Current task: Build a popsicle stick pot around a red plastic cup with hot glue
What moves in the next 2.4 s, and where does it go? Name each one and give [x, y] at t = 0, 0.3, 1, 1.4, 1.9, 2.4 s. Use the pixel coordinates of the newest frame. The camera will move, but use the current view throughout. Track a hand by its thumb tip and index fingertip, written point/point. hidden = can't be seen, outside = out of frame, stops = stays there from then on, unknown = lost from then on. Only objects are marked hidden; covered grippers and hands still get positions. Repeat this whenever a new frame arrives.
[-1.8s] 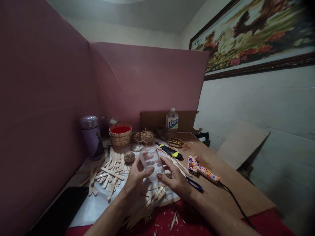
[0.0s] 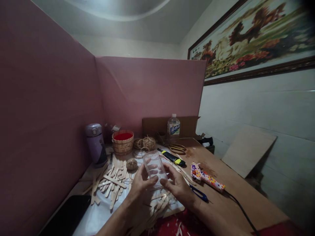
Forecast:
clear plastic container: [155, 170] [154, 169] [147, 162] [156, 167] [157, 172] [157, 172]
left hand: [156, 175]/[151, 160] [156, 176]/[151, 162] [153, 169]/[144, 157] [157, 173]/[148, 159] [159, 177]/[151, 163] [133, 142]/[131, 138]
right hand: [161, 179]/[158, 164] [160, 180]/[159, 164] [171, 165]/[169, 158] [173, 162]/[168, 161] [169, 165]/[166, 160] [169, 168]/[166, 158]

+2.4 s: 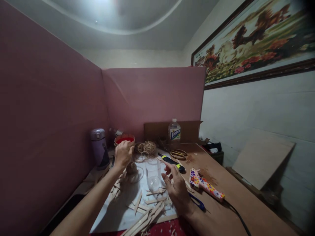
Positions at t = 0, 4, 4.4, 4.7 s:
popsicle stick pot with red cup inside: [125, 146] [157, 168] [154, 170] [148, 167]
left hand: [133, 146]/[132, 142] [137, 158]/[133, 145] [133, 155]/[136, 160] [126, 154]/[136, 149]

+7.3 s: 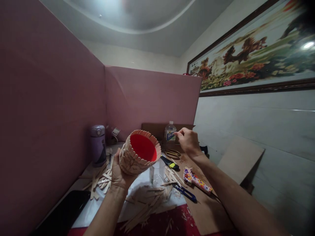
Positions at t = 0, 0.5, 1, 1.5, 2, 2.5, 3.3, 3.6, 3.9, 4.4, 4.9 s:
popsicle stick pot with red cup inside: [140, 152] [142, 153] [142, 154] [144, 155] [142, 154] [144, 155] [144, 155] [144, 155] [143, 154] [144, 157] [143, 155]
left hand: [123, 150]/[135, 143] [123, 150]/[137, 142] [125, 149]/[137, 143] [127, 149]/[138, 143] [125, 149]/[136, 142] [126, 150]/[138, 143] [127, 149]/[140, 144] [127, 150]/[142, 144] [126, 149]/[141, 144] [129, 149]/[142, 145] [126, 150]/[140, 144]
right hand: [176, 132]/[176, 136] [155, 149]/[160, 147] [169, 140]/[168, 141] [163, 150]/[162, 151] [170, 147]/[167, 152] [165, 146]/[164, 151] [163, 150]/[161, 152] [166, 142]/[165, 144] [182, 131]/[182, 134] [163, 155]/[162, 156] [175, 135]/[173, 137]

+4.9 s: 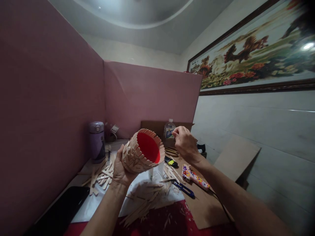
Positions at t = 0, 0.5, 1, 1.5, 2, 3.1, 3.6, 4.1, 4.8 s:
popsicle stick pot with red cup inside: [143, 151] [147, 155] [143, 151] [145, 154] [143, 151] [139, 153] [153, 158] [158, 163] [154, 158]
left hand: [126, 146]/[140, 141] [131, 146]/[141, 142] [125, 146]/[140, 140] [129, 147]/[141, 141] [126, 147]/[139, 141] [121, 150]/[130, 143] unknown
right hand: [175, 132]/[172, 135] [164, 150]/[164, 150] [182, 129]/[182, 130] [162, 151]/[162, 153] [179, 132]/[178, 134] [152, 170]/[158, 144] [152, 180]/[162, 149] [161, 178]/[179, 149] [166, 176]/[172, 145]

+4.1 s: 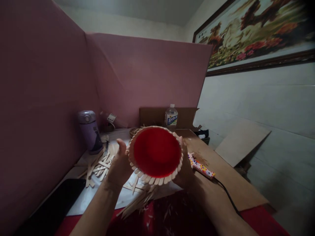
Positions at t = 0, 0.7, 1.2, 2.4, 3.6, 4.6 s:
popsicle stick pot with red cup inside: [155, 155] [150, 150] [152, 152] [154, 145] [168, 136] [167, 139]
left hand: [124, 135]/[146, 137] [130, 138]/[137, 129] [126, 139]/[136, 128] [149, 161]/[155, 161] [136, 143]/[137, 139] [114, 125]/[116, 128]
right hand: [159, 170]/[180, 139] [164, 170]/[172, 134] unknown

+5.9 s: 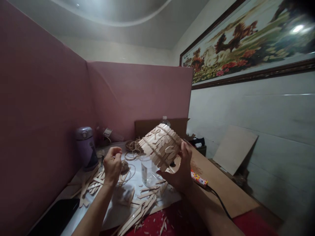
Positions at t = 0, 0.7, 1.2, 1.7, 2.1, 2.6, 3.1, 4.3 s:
popsicle stick pot with red cup inside: [161, 146] [168, 141] [164, 143] [168, 140] [167, 145] [163, 154] [169, 146] [171, 139]
left hand: [120, 152]/[122, 152] [136, 152]/[134, 144] [140, 152]/[142, 158] [101, 149]/[104, 152] [131, 146]/[128, 148] [135, 142]/[134, 146] unknown
right hand: [159, 170]/[183, 142] [193, 143]/[171, 138] [187, 144]/[166, 140] [190, 143]/[175, 138] [189, 145]/[170, 142] [184, 148]/[165, 149] [188, 146]/[172, 145] [191, 144]/[174, 142]

